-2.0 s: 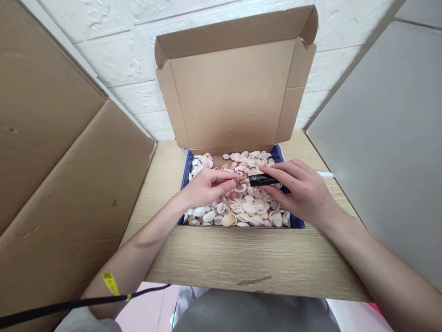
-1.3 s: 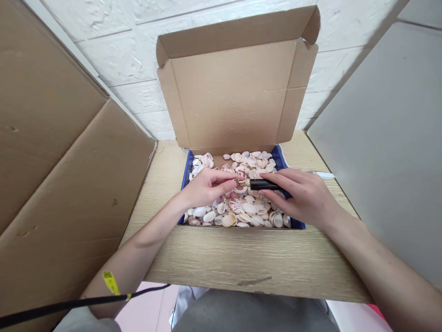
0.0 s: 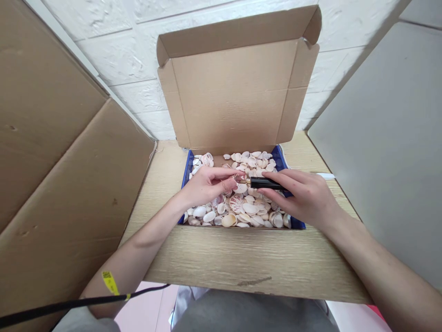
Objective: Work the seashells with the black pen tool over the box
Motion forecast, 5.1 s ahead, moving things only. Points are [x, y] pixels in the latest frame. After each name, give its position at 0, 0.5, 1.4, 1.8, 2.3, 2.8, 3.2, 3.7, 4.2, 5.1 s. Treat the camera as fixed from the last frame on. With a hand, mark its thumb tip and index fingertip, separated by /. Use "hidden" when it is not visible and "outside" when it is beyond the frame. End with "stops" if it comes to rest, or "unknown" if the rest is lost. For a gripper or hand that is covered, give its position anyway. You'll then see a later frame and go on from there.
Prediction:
left hand: [241, 183]/[243, 174] [241, 184]/[244, 175] [241, 181]/[244, 175] [242, 181]/[244, 175] [242, 182]/[245, 176] [242, 182]/[245, 177] [243, 182]/[246, 177] [242, 184]/[245, 170] [245, 196]/[249, 179] [245, 189]/[248, 174]
right hand: [261, 188]/[262, 177] [262, 188]/[262, 177] [262, 187]/[263, 178] [261, 188]/[262, 178] [262, 189]/[263, 180] [262, 189]/[262, 180] [263, 188]/[264, 178] [268, 182]/[264, 170] [257, 193]/[256, 180] [260, 187]/[258, 175]

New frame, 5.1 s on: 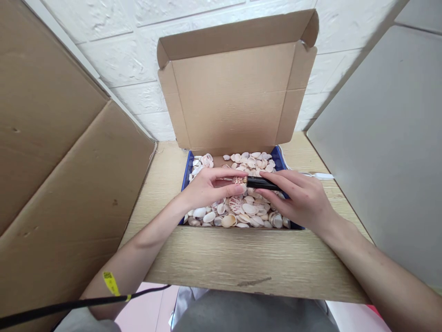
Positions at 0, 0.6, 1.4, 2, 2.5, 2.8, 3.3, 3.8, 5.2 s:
small reddish-pink seashell: [237, 181] [236, 177] [234, 174] [231, 171] [233, 173] [233, 173] [235, 178] stops
left hand: [245, 189]/[247, 175] [243, 186]/[242, 173] [242, 182]/[241, 166] [240, 175]/[238, 170] [241, 177]/[240, 173] [240, 177]/[241, 171] [242, 181]/[243, 176] stops
right hand: [260, 188]/[257, 176] [260, 187]/[261, 176] [260, 186]/[263, 175] [262, 183]/[265, 171] [263, 184]/[263, 172] [262, 185]/[261, 172] [266, 180]/[262, 167] [264, 183]/[263, 170] [262, 186]/[265, 175]

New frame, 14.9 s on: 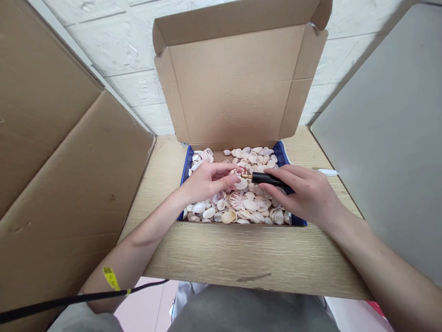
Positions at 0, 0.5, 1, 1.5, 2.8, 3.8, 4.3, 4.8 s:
black pen tool with brass tip: [267, 178] [266, 178] [266, 179] [266, 178] [261, 184] [261, 182] [260, 184] [263, 179]
left hand: [243, 178]/[244, 172] [244, 177]/[245, 172] [243, 177]/[245, 172] [242, 177]/[244, 172] [244, 189]/[251, 175] [245, 183]/[244, 158] [244, 187]/[249, 169] [243, 178]/[247, 165]

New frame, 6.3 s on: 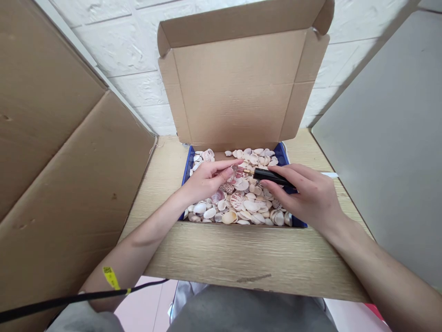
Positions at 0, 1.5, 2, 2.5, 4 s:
left hand: [238, 169]/[243, 161] [243, 180]/[247, 169] stops

